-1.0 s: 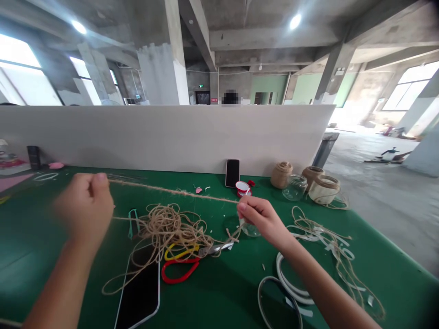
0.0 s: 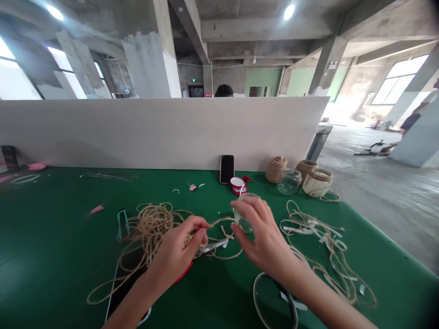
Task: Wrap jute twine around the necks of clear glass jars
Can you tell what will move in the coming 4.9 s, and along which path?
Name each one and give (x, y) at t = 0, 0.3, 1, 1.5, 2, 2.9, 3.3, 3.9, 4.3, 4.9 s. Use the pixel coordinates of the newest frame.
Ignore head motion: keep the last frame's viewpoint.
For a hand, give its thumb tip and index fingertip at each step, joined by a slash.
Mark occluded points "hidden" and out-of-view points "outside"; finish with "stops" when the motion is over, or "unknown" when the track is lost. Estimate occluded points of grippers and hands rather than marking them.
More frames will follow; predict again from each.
left hand: (204, 230)/(209, 230) (211, 240)/(216, 240) (215, 246)/(218, 249) (213, 246)/(216, 255) (219, 245)/(221, 253) (216, 246)/(219, 254) (220, 245)/(223, 251) (222, 248)/(224, 254) stops
right hand: (237, 225)/(232, 208) (226, 237)/(221, 237) (228, 242)/(225, 245) (231, 248)/(228, 252) (230, 249)/(222, 248) (228, 251)/(226, 248) (230, 248)/(225, 247) (231, 254)/(225, 249) (234, 248)/(229, 249) (233, 251)/(228, 246)

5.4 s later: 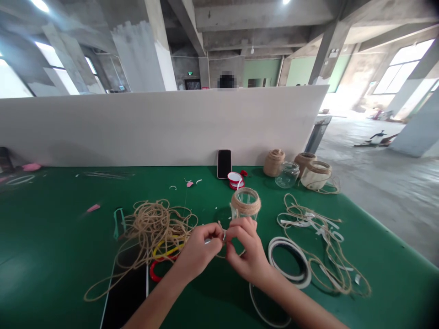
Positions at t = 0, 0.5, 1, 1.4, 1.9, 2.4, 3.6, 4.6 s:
right hand: (232, 242)/(228, 244) (230, 244)/(223, 239) (235, 241)/(232, 242) (238, 241)/(232, 241) (238, 245)/(233, 244) (229, 239)/(230, 245) (228, 239)/(230, 244) (231, 232)/(232, 243)

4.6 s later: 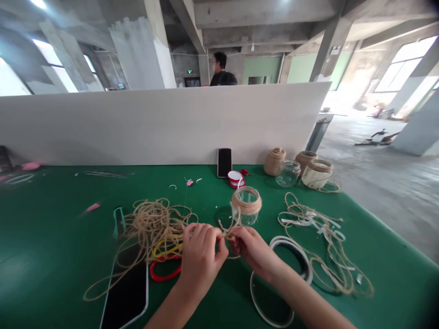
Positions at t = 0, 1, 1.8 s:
left hand: (218, 236)/(222, 244) (218, 234)/(219, 242) (200, 231)/(202, 238)
right hand: (231, 232)/(233, 242) (232, 239)/(233, 231) (256, 259)/(243, 231)

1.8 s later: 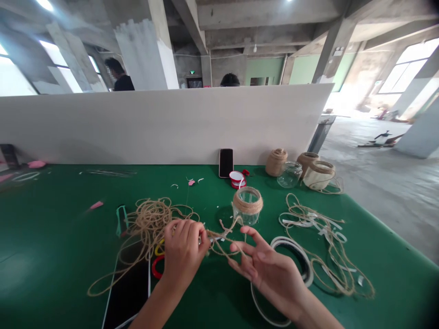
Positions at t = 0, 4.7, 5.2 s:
left hand: (202, 229)/(203, 237) (113, 189)/(110, 195) unknown

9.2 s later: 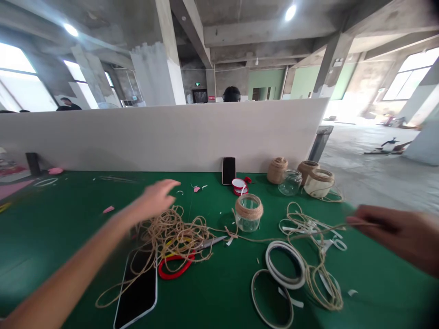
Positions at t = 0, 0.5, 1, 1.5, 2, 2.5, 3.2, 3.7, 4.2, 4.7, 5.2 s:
tangled jute twine: hidden (173, 223) (179, 228) (174, 230) (177, 229) (176, 227) (177, 226) (188, 236) stops
red and yellow scissors: (189, 252) (189, 252) (189, 252) (189, 252) (189, 252) (189, 252) (192, 254) (206, 258) (209, 257) stops
left hand: (170, 198)/(178, 187) (208, 221)/(204, 237) (133, 189)/(135, 198) (255, 253)/(260, 255) (249, 240)/(253, 248) (224, 239)/(227, 232) (176, 259)/(182, 253) (197, 268)/(207, 264) (197, 271)/(207, 269) (204, 268)/(211, 271) (202, 268)/(206, 272)

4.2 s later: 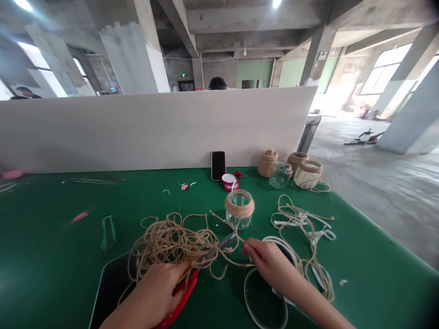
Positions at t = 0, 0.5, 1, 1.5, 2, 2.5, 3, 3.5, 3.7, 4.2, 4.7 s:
tangled jute twine: (173, 243) (174, 243) (175, 243) (157, 218) (154, 224) (151, 224) (148, 226) (151, 223) stops
red and yellow scissors: (195, 265) (199, 265) (198, 264) (165, 238) (163, 243) stops
glass jar with twine-wrapped neck: (239, 210) (239, 210) (239, 210) (239, 210) (239, 210) (239, 211) (245, 225) (241, 242) stops
left hand: (182, 281)/(195, 277) (191, 278)/(199, 279) (189, 276)/(193, 280) (158, 243)/(161, 234) (236, 253)/(240, 240) (229, 225)/(231, 232) (227, 219)/(226, 225) (230, 230)/(229, 237) (231, 229)/(228, 237) (230, 231)/(229, 237) (231, 230)/(229, 232)
right hand: (246, 243)/(246, 258) (245, 248)/(248, 261) (247, 261)/(250, 279) (246, 246)/(236, 256) (240, 249)/(227, 245) (249, 208)/(240, 202) (241, 199)/(250, 210) (239, 212)/(252, 226) (242, 220)/(243, 230) (246, 230)/(246, 230) (250, 231)/(235, 222)

